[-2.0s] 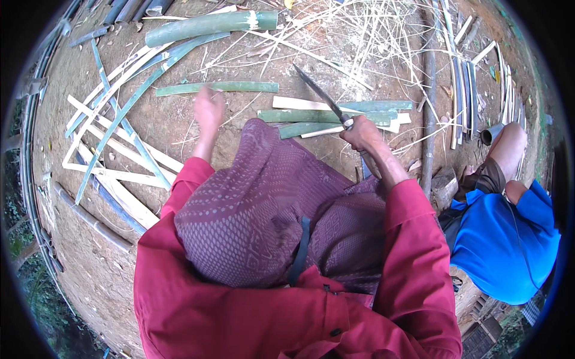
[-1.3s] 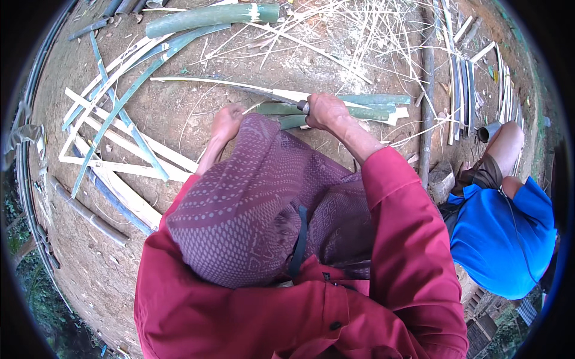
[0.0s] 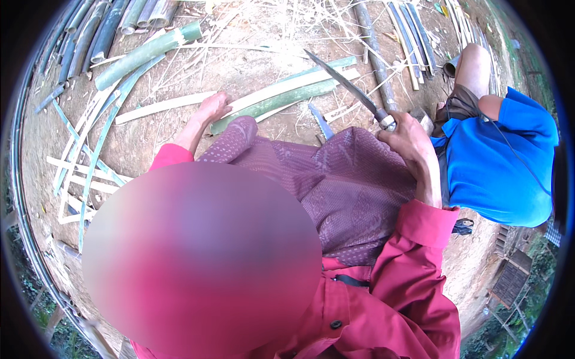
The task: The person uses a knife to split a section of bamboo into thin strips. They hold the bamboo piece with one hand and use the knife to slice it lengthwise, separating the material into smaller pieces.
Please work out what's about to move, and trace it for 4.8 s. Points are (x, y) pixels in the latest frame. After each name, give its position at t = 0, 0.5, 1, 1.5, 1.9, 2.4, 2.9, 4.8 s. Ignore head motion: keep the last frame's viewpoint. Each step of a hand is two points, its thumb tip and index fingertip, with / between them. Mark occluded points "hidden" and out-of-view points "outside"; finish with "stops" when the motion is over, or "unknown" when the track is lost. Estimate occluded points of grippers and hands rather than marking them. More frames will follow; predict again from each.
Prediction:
long knife with wooden handle: (361, 97) (407, 56) (353, 8) outside outside outside outside outside
flat bamboo strip, green and pale: (280, 88) (253, 22) (299, 41) (294, 38) (293, 41) (299, 41) (291, 33) (278, 19)
left hand: (230, 108)/(230, 103) outside (273, 12)/outside (276, 13)/outside (274, 15)/outside (280, 17)/(266, 1) (276, 7)/outside outside
right hand: (384, 135)/(387, 126) (414, 114)/(413, 96) (367, 107)/(360, 79) (347, 94)/(339, 67) (343, 100)/(337, 69) (343, 100)/(338, 69) (340, 87)/(336, 57) (321, 86)/(315, 59)

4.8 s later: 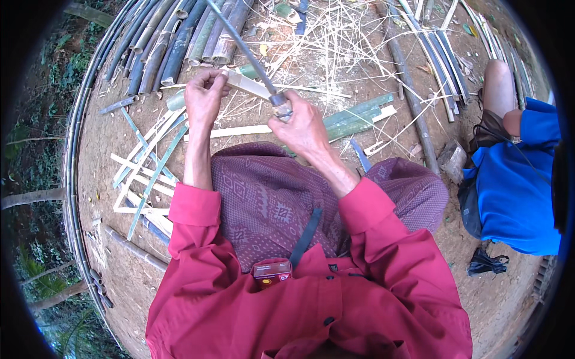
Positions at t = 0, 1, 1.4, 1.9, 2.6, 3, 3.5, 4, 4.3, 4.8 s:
long knife with wooden handle: (257, 68) (254, 86) (314, 126) (355, 140) (326, 128) (311, 132) (272, 72) (257, 70) (255, 72) (257, 79)
flat bamboo strip, green and pale: (249, 86) (269, 89) (273, 87) (313, 103) (285, 74) (256, 91) (255, 92) (254, 87) stops
left hand: (222, 75)/(223, 74) (228, 71)/(229, 72) (224, 75)/(223, 74) (307, 85)/(300, 84) (248, 52)/(253, 49) (238, 85)/(228, 71) (240, 83)/(232, 71) (247, 83)/(244, 70) (247, 83)/(243, 70) (238, 79)/(235, 73)
right hand: (276, 121)/(278, 104) (273, 128)/(277, 115) (315, 148)/(317, 143) (352, 162)/(354, 157) (330, 147)/(339, 147) (309, 151)/(318, 149) (284, 128)/(288, 113) (275, 121)/(282, 109) stops

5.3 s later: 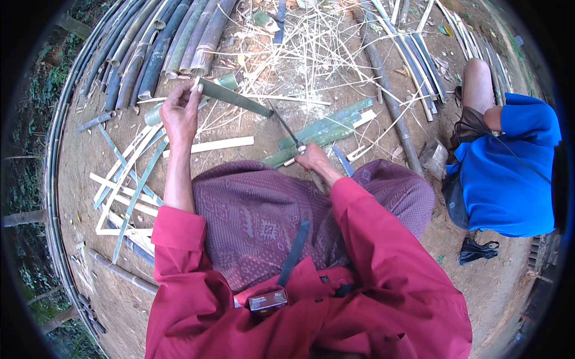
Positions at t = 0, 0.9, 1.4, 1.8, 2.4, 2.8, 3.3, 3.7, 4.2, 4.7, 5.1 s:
long knife with wooden handle: (293, 137) (261, 70) (247, 60) (242, 58) (288, 125) (299, 142) (293, 116) (230, 68) (290, 135) (288, 128) (279, 119)
flat bamboo strip, green and pale: (234, 99) (256, 63) (254, 48) (244, 44) outside (266, 73) (264, 62) (276, 60) (268, 88) (205, 117) (199, 139)
left hand: (197, 83)/(193, 77) (222, 61)/(211, 49) (233, 62)/(221, 49) (231, 63)/(221, 51) (216, 68)/(207, 57) (213, 72)/(205, 57) (203, 74)/(195, 55) (212, 77)/(204, 64) (200, 84)/(193, 77) (164, 118)/(171, 114) (159, 145)/(162, 146)
right hand: (294, 151)/(299, 147) (283, 124)/(285, 111) (274, 112)/(277, 96) (271, 114)/(273, 100) (288, 152)/(289, 137) (297, 157)/(303, 151) (297, 143)/(303, 138) (259, 120)/(263, 104) (288, 148)/(292, 144) (296, 143)/(306, 142) (300, 134)/(305, 132)

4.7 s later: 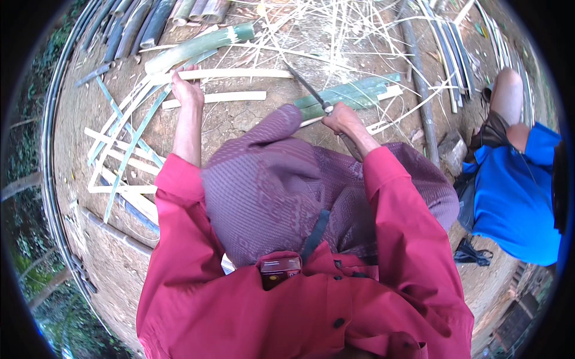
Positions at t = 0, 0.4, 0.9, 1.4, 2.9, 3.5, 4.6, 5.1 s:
long knife with wooden handle: (319, 99) (310, 88) (394, 76) (419, 77) (389, 7) (377, 3) (365, 112) (374, 111)
flat bamboo strip, green and pale: (229, 73) (209, 100) (247, 104) stops
green bamboo strip: (346, 89) (346, 89) (352, 88) (348, 72) (306, 33) (309, 34) (278, 52) (295, 48)
left hand: (172, 74)/(181, 70) (164, 105)/(168, 106) (315, 105)/(311, 95) (337, 72)/(332, 68) (365, 4)/(345, 2) (366, 4)/(349, 0) (255, 7)/(245, 11) (294, 2)/outside
right hand: (326, 117)/(337, 117) (333, 108)/(337, 107) (408, 101)/(411, 99) (429, 101)/(428, 98) (407, 87)/(401, 65) (399, 86)/(399, 63) (367, 132)/(370, 129) (372, 129)/(372, 134)

